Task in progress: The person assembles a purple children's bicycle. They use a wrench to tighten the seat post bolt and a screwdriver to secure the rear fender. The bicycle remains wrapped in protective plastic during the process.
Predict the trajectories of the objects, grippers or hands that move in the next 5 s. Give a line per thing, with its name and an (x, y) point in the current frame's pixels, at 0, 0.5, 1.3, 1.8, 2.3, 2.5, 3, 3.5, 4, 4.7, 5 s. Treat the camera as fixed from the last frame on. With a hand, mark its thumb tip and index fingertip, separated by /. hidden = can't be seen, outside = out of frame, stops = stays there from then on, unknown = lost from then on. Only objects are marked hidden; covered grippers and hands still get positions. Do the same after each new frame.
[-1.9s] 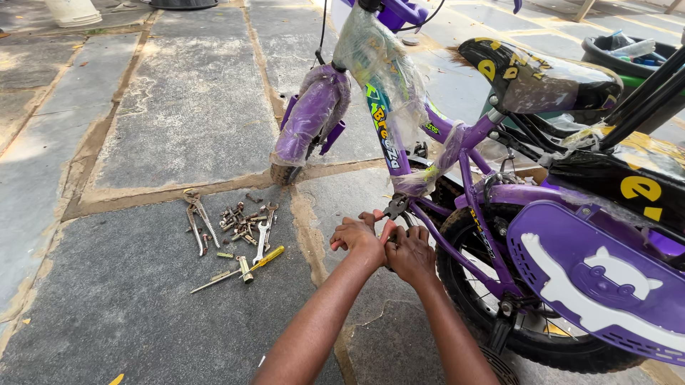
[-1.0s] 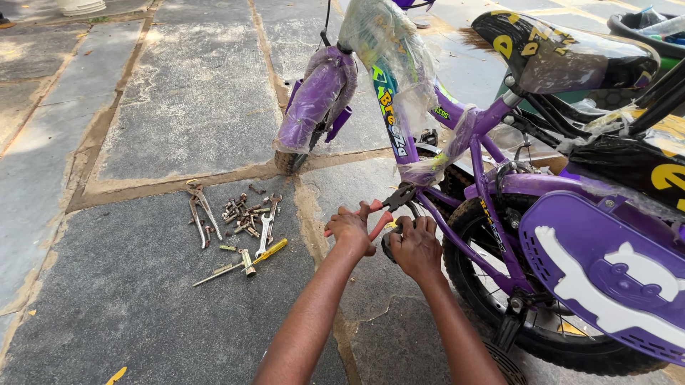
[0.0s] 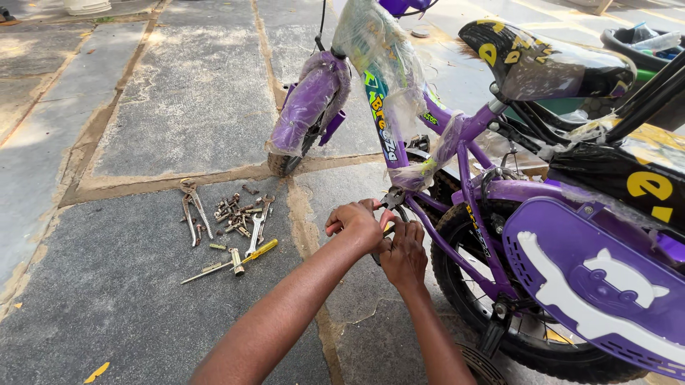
pink-handled pliers: (387, 207) (392, 202) (386, 204) (391, 194) (417, 154) (412, 156) (409, 150) (397, 177) (334, 221) (309, 235) (318, 236)
left hand: (382, 242)/(365, 199) (364, 255)/(376, 216) (399, 260)/(369, 211) (383, 224)/(360, 228) (404, 176)/(399, 145) (379, 191)/(396, 170) (363, 181)/(374, 173) (368, 202)/(363, 183) (308, 232)/(304, 213) (240, 257)/(241, 256) (228, 238)/(224, 236)
right hand: (386, 239)/(395, 218) (376, 248)/(400, 219) (394, 247)/(404, 220) (396, 241)/(402, 225) (397, 240)/(404, 224) (396, 240)/(403, 223) (404, 239)/(407, 226) (362, 193)/(359, 194) (324, 213)/(312, 224) (294, 221)/(301, 213) (256, 243)/(258, 239)

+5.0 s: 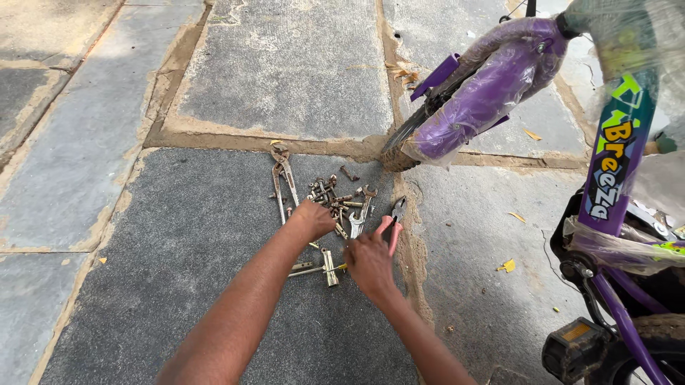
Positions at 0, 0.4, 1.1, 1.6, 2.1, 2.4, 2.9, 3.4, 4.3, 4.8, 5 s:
T-handle socket wrench: (327, 267) (328, 283) (453, 226) outside outside outside outside outside outside outside outside
yellow-handled screwdriver: (344, 266) (376, 266) (363, 289) stops
left hand: (315, 233)/(311, 230) (311, 245)/(318, 235) (393, 207)/(394, 207) outside outside outside outside outside outside outside outside
right hand: (347, 250)/(349, 244) (332, 292)/(330, 277) (451, 234)/(459, 207) outside outside outside outside outside outside outside outside

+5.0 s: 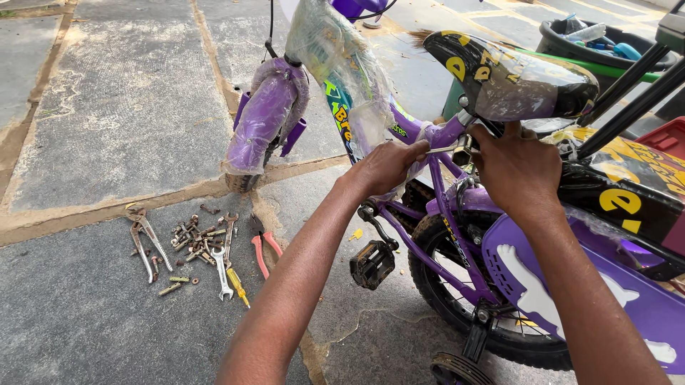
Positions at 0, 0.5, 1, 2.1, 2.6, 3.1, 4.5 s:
T-handle socket wrench: (460, 149) (457, 153) (445, 124) (451, 153) (453, 153) (455, 151) (458, 145)
left hand: (408, 159)/(427, 146) (415, 169)/(431, 149) (410, 158)/(425, 156) (425, 169)/(430, 163) (429, 172)/(433, 163) (430, 167)/(425, 170) (416, 148)/(420, 141)
right hand: (474, 159)/(474, 131) (481, 157)/(481, 127) (482, 162)/(479, 129) (476, 143)/(460, 136) (488, 145)/(510, 124) (477, 155)/(499, 140) (475, 153)/(505, 133)

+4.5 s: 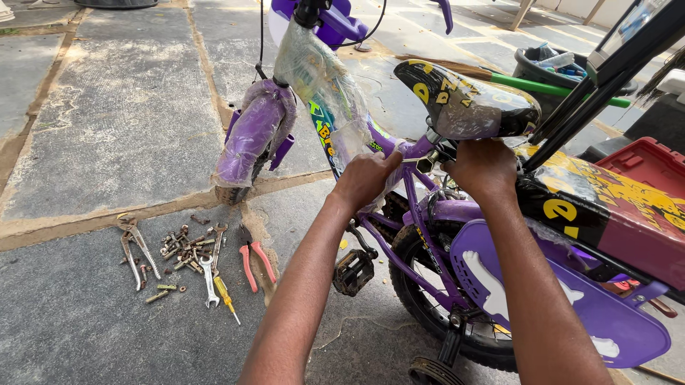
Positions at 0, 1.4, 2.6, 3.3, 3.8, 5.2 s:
T-handle socket wrench: (426, 161) (425, 164) (422, 163) (422, 164) (436, 198) (420, 168)
left hand: (388, 164)/(393, 158) (381, 159)/(390, 156) (383, 156)/(393, 153) (392, 171)/(393, 168) (407, 204)/(400, 204) (410, 172)/(398, 185)

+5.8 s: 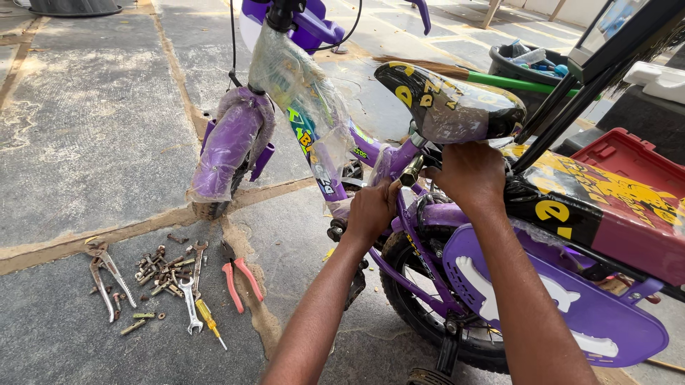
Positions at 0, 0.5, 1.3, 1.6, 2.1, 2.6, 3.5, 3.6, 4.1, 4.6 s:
T-handle socket wrench: (409, 174) (412, 177) (353, 182) (379, 171) (403, 171) (411, 173) stops
left hand: (398, 182)/(389, 193) (401, 184)/(389, 209) (354, 208)/(354, 206) (374, 188)/(378, 175) (389, 189)/(397, 192) (392, 186)/(403, 166) (396, 186)/(402, 169) (396, 186)/(400, 174) (400, 181)/(395, 183) (401, 180)/(393, 188)
right hand: (421, 177)/(452, 158) (426, 174)/(455, 163) (430, 171)/(453, 164) (428, 170)/(456, 162) (429, 171)/(454, 162) (430, 169)/(454, 158) (417, 158)/(450, 156) (417, 157)/(449, 154) (430, 156)/(452, 165) (431, 154)/(452, 163)

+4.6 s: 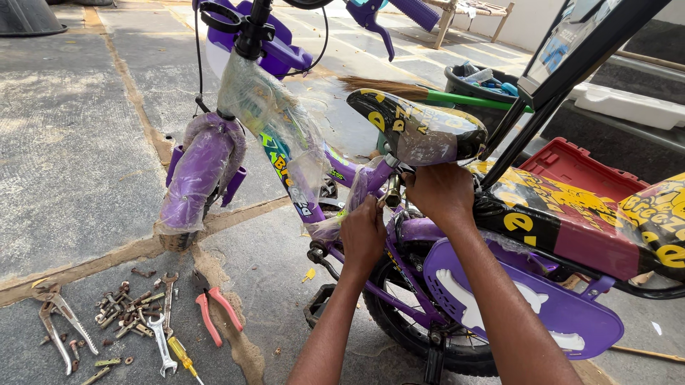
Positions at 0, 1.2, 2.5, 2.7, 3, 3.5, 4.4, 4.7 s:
T-handle socket wrench: (392, 191) (385, 193) (389, 192) (389, 191) (390, 192) (391, 192) (393, 191) (377, 184)

